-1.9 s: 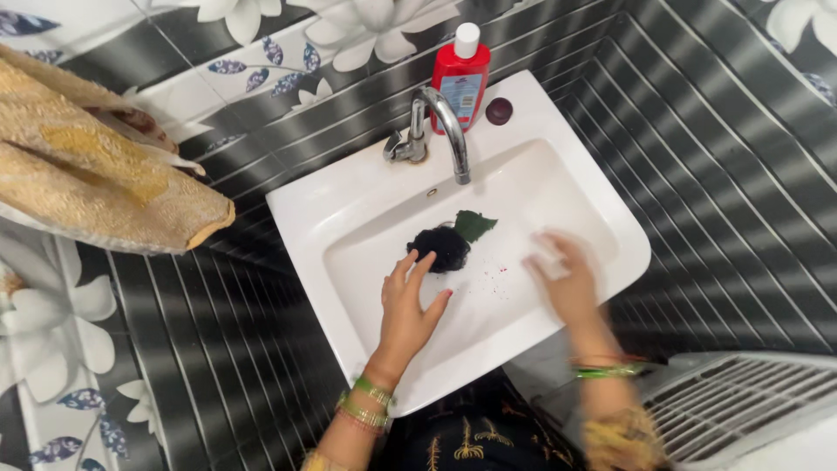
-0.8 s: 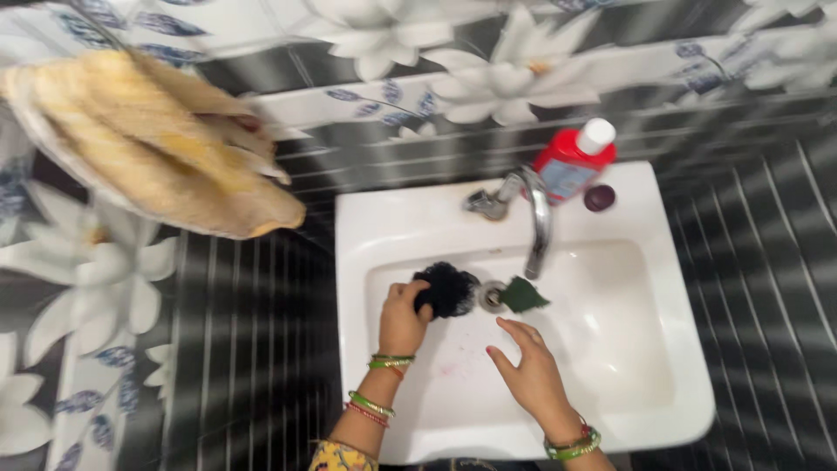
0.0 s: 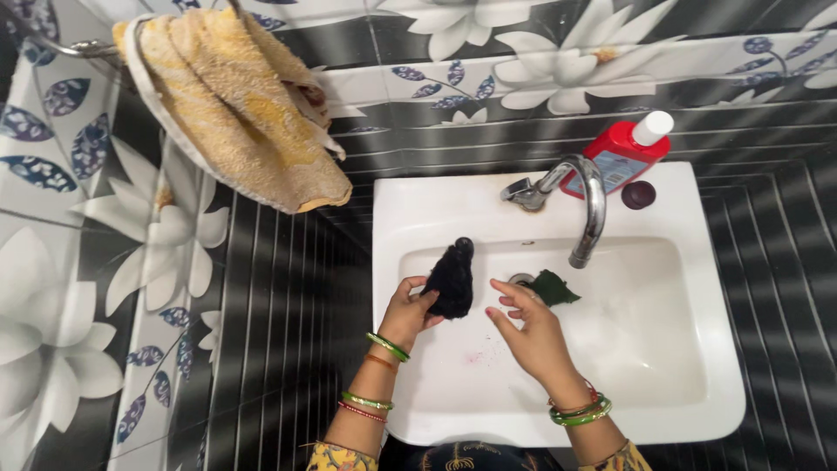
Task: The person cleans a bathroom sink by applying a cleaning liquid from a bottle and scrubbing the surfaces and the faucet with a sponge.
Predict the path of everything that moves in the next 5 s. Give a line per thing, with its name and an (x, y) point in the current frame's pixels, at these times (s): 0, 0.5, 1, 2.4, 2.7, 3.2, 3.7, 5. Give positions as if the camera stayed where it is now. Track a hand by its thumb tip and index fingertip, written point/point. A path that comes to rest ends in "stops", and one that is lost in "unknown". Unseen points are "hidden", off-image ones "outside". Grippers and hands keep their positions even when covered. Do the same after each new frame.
black mesh scrubber: (450, 281) (457, 285) (429, 314) (498, 358) (557, 400) outside outside hidden
left hand: (434, 294)/(429, 284) (440, 294)/(431, 276) (410, 329)/(407, 310) (473, 360)/(478, 340) (535, 399)/(542, 378) outside outside (504, 345)/(499, 297)
right hand: (491, 313)/(492, 283) (493, 340)/(506, 309) (440, 361)/(455, 315) outside/(553, 439) outside outside outside (515, 344)/(538, 317)

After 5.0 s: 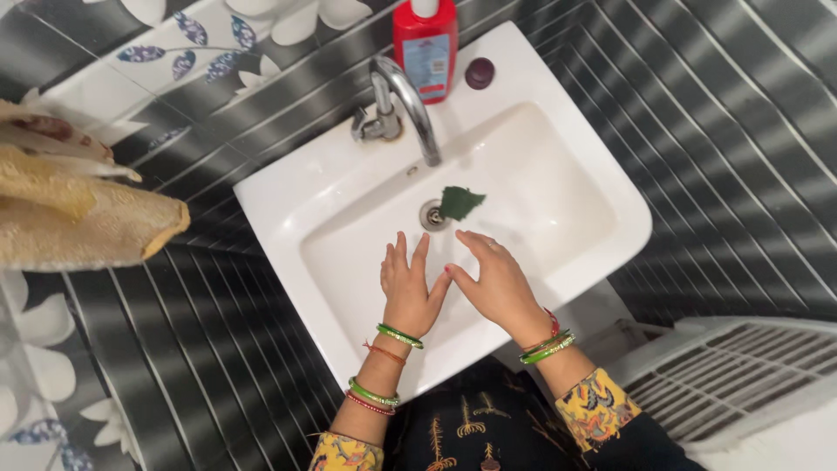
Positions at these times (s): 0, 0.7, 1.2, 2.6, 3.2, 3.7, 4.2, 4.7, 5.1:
red cleaner bottle: (425, 55) (425, 55) (425, 55) (402, 276) (331, 317) (316, 311) (325, 326) (322, 338) (288, 373)
white bottle cap: (424, 5) (424, 5) (424, 5) (375, 256) (301, 305) (288, 304) (302, 323) (302, 341) (263, 387)
left hand: (450, 274)/(424, 236) (461, 245)/(435, 204) (483, 245)/(454, 205) (431, 287)/(403, 272) (375, 320)/(344, 315) (361, 311)/(325, 308) (363, 325)/(321, 317) (357, 337)/(316, 324) (327, 368)/(286, 354)
right hand: (452, 268)/(462, 233) (477, 122)/(482, 99) (475, 164)/(477, 155) (434, 256)/(411, 211) (328, 140)/(334, 112) (458, 167)/(456, 176) (452, 185)/(444, 189) (507, 174)/(499, 164) (468, 115)/(455, 119)

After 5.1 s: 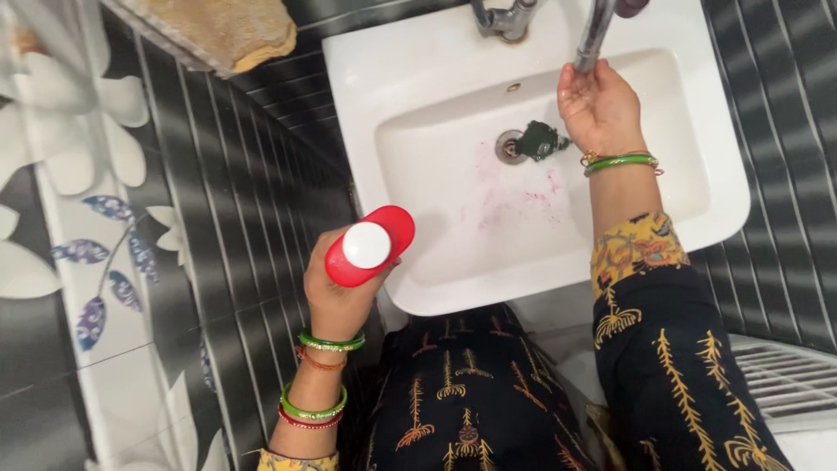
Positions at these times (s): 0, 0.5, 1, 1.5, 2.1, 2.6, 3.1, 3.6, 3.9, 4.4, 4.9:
red cleaner bottle: (370, 247) (374, 184) (349, 206) (367, 215) (514, 226) (562, 184) (572, 194) (573, 189) (583, 172) (561, 168) (727, 285)
white bottle cap: (366, 245) (369, 164) (333, 201) (360, 212) (518, 232) (570, 206) (577, 208) (582, 203) (594, 174) (554, 169) (742, 275)
round purple soap: (632, 5) (632, 5) (632, 5) (632, 5) (632, 5) (632, 5) (632, 5) (632, 5) (632, 5) (649, 74) outside
left hand: (397, 260)/(365, 230) (396, 195)/(360, 177) (371, 209)/(335, 198) (391, 218)/(354, 199) (529, 237)/(524, 198) (575, 194)/(574, 156) (584, 203)/(583, 163) (583, 199)/(584, 159) (589, 175)/(588, 138) (590, 173)/(579, 147) (766, 313)/(768, 281)
right hand: (603, 58)/(587, 58) (557, 95)/(551, 86) (556, 93)/(556, 94) (476, 251)/(488, 265) (551, 103)/(544, 100) (556, 85)/(538, 83) (542, 99)/(524, 97) (653, 149)/(649, 137) (602, 31)/outside (636, 90)/(659, 50) (811, 330)/outside

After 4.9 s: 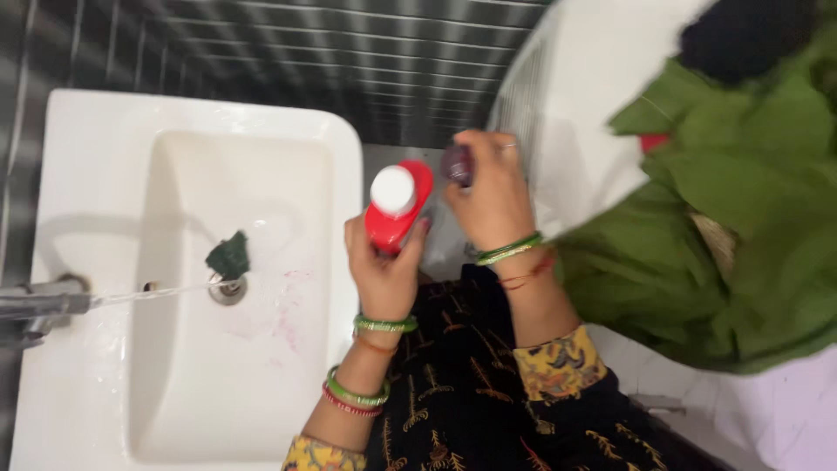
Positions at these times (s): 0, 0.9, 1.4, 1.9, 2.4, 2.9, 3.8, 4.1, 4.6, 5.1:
red cleaner bottle: (398, 212) (404, 291) (194, 453) outside outside outside (208, 461) (208, 453) (216, 449) (168, 425)
white bottle cap: (394, 190) (408, 289) (172, 464) outside outside (138, 418) (173, 462) (163, 430) (148, 450) (136, 466)
green scouring pad: (229, 256) (229, 256) (229, 256) (229, 256) (229, 256) (229, 256) (229, 256) (229, 256) (229, 256) (201, 278)
round purple soap: (458, 165) (609, 191) (609, 191) (609, 191) (609, 191) (609, 191) (609, 191) (609, 191) hidden hidden
left hand: (423, 226)/(392, 210) (418, 305)/(384, 279) (219, 438)/(189, 458) outside outside (194, 463)/outside (238, 470)/(188, 449) (232, 469)/(185, 452) (218, 470)/(184, 417) (195, 426)/(148, 431)
right hand: (454, 185)/(464, 136) (471, 227)/(473, 196) (143, 380)/(115, 369) outside (67, 369)/(58, 364) (112, 451)/(143, 398) outside (189, 434)/(152, 449) (204, 402)/(180, 406) (228, 281)/(220, 289)

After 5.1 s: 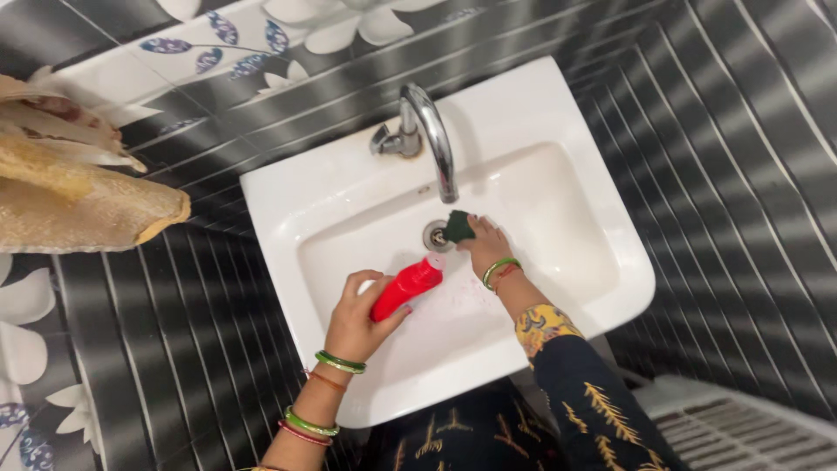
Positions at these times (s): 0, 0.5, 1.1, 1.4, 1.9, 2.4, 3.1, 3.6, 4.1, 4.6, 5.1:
red cleaner bottle: (400, 292) (314, 274) (271, 254) (276, 256) (234, 263) (212, 247) (239, 219) (211, 347) (264, 432) (371, 394) (467, 327)
white bottle cap: (368, 287) (332, 268) (287, 244) (264, 232) (228, 222) (194, 212) (206, 265) (214, 302) hidden hidden hidden
green scouring pad: (459, 228) (460, 268) (436, 284) (421, 294) (390, 314) (403, 321) (416, 325) (442, 315) (537, 341) (604, 345) (584, 382)
left hand: (406, 311)/(391, 280) (330, 281)/(311, 249) (294, 255)/(278, 221) (299, 257)/(283, 223) (245, 250)/(240, 230) (228, 228)/(226, 213) (258, 198)/(260, 187) (231, 321)/(234, 302) (293, 401)/(298, 389) (408, 377)/(408, 373) (502, 330)/(503, 324)
right hand: (470, 250)/(460, 247) (453, 266)/(462, 255) (392, 247)/(412, 269) (397, 231)/(420, 258) (376, 324)/(392, 316) (390, 329)/(405, 324) (399, 334)/(415, 329) (432, 314)/(435, 294) (541, 327)/(556, 301) (613, 333)/(625, 309) (600, 375)/(614, 368)

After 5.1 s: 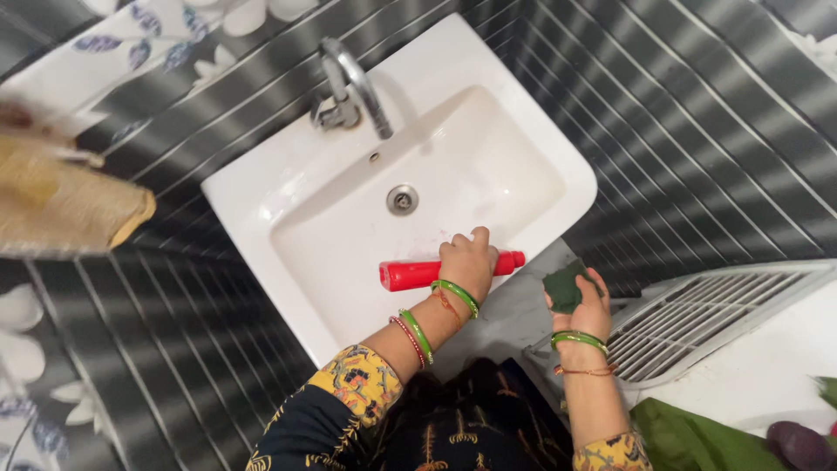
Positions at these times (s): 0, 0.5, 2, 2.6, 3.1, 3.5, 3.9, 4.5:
red cleaner bottle: (447, 270) (496, 212) (475, 76) (440, 166) (460, 174) (490, 215) (458, 147) (323, 258)
green scouring pad: (565, 287) (562, 244) (582, 220) (567, 223) (567, 229) (564, 229) (559, 230) (527, 229)
left hand: (479, 262)/(480, 257) (529, 198)/(530, 193) (442, 58)/(434, 89) (442, 140)/(419, 139) (474, 146)/(474, 144) (512, 206)/(515, 200) (464, 109)/(454, 112) (333, 224)/(330, 222)
right hand: (580, 278)/(592, 269) (563, 234)/(567, 227) (580, 212)/(579, 207) (564, 215)/(563, 209) (565, 220)/(563, 215) (561, 220)/(559, 213) (556, 220)/(553, 216) (523, 220)/(519, 215)

